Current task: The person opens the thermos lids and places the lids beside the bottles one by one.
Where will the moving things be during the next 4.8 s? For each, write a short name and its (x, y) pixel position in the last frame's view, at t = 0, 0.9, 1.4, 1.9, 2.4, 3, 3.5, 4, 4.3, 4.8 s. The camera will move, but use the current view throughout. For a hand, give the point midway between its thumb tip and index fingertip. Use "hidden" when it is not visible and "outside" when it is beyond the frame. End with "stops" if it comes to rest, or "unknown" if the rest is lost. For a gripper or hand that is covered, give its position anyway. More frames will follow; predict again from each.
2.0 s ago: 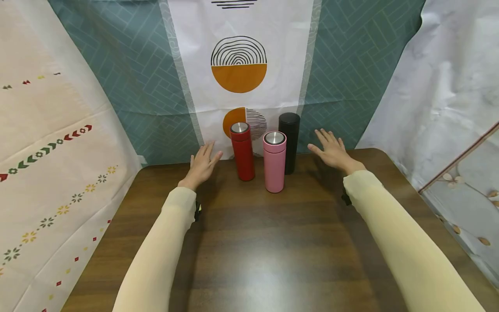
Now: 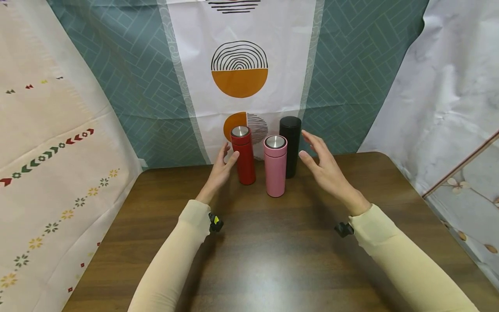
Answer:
red thermos bottle: (245, 162) (245, 162) (245, 163) (245, 163) (242, 164) (242, 166) (248, 174) (258, 183) (263, 191) (269, 202)
red thermos lid with silver top: (241, 135) (241, 135) (240, 136) (241, 136) (238, 136) (237, 137) (242, 142) (255, 153) (262, 160) (268, 170)
left hand: (229, 146) (238, 145) (242, 146) (243, 148) (240, 148) (240, 151) (246, 158) (257, 169) (263, 176) (268, 184)
right hand: (299, 141) (282, 148) (272, 147) (268, 146) (268, 145) (271, 141) (272, 142) (274, 148) (276, 152) (275, 162)

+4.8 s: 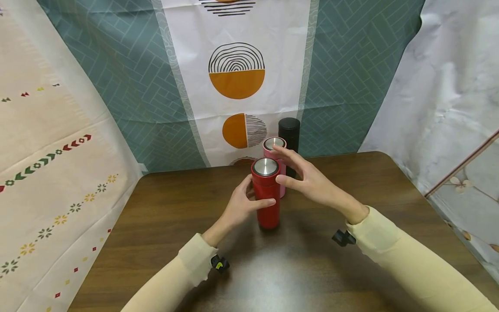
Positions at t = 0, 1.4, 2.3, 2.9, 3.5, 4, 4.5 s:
red thermos bottle: (267, 203) (275, 212) stops
red thermos lid with silver top: (265, 171) (274, 183) stops
left hand: (266, 185) (275, 196) (273, 196) stops
right hand: (272, 162) (272, 175) (267, 180) (265, 181) (263, 182) (262, 186) (262, 188)

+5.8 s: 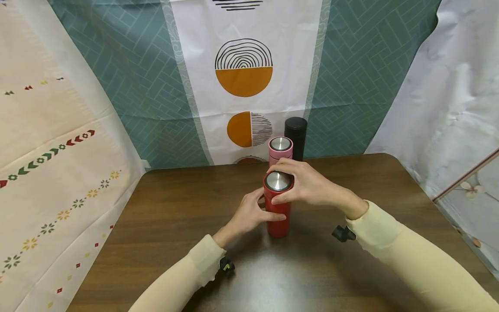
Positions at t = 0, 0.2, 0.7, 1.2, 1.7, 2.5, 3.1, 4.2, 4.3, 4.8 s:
right hand: (267, 191) (266, 189) (267, 186) (268, 186) (270, 191) (274, 183) stops

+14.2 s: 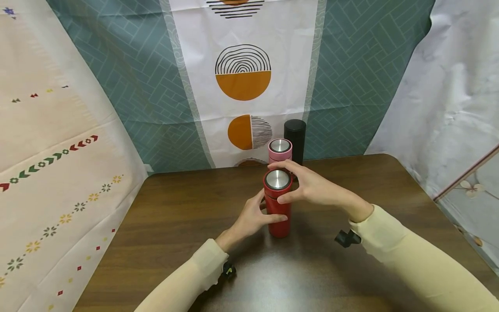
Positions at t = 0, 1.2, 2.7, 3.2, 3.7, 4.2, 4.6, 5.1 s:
red thermos bottle: (278, 213) (279, 213) (279, 213) (276, 213) (264, 202) (251, 193) (239, 188) (226, 180)
red thermos lid with silver top: (278, 183) (281, 177) (297, 167) (301, 169) (294, 170) (282, 173) (268, 177) (257, 178)
left hand: (280, 201) (280, 200) (280, 201) (277, 201) (263, 190) (250, 183) (237, 176) (221, 171)
right hand: (269, 185) (272, 180) (288, 168) (296, 169) (290, 169) (279, 173) (267, 175) (255, 176)

